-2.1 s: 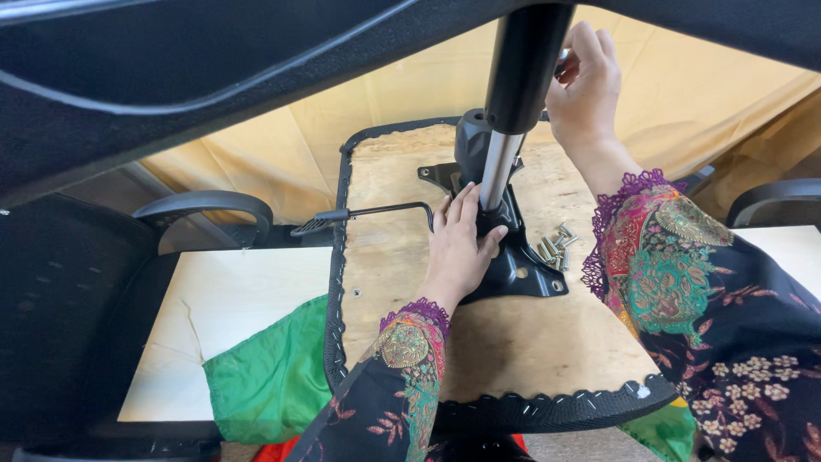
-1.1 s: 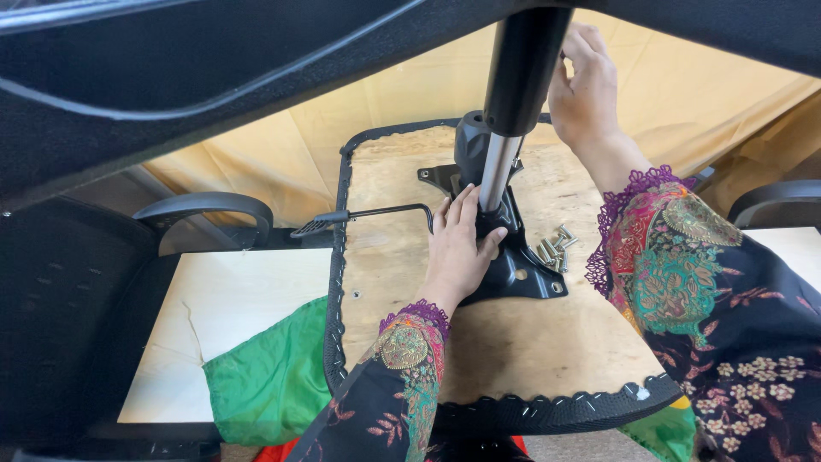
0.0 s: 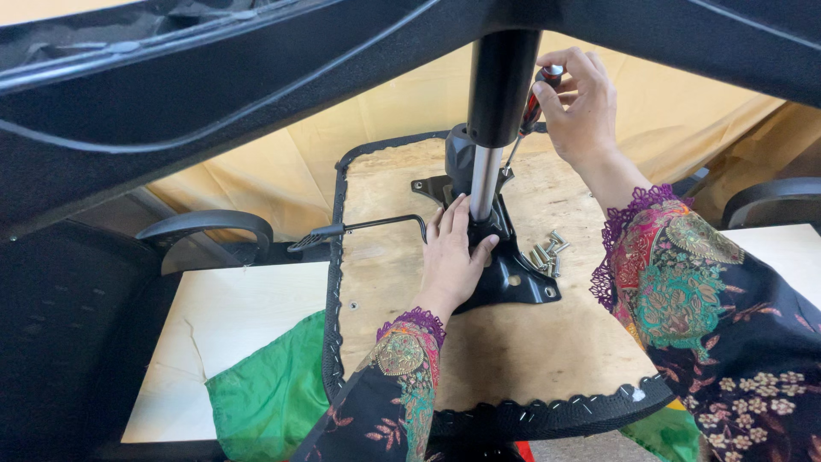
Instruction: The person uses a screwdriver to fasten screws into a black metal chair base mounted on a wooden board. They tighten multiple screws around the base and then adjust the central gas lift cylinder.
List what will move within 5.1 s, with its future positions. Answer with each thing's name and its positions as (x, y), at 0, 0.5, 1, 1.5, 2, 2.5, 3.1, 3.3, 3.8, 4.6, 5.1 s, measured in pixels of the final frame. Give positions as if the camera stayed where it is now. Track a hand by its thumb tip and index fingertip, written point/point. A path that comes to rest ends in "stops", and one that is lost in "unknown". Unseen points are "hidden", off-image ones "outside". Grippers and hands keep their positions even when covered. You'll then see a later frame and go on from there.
right hand: (538, 85)/(543, 64) (546, 80)/(541, 58) (532, 88)/(543, 74) (523, 85)/(529, 76) (537, 77)/(537, 64) (545, 67)/(551, 54) (531, 70)/(547, 62) (541, 70)/(543, 57) (530, 69)/(543, 65) (550, 64)/(552, 51) (532, 69)/(544, 62)

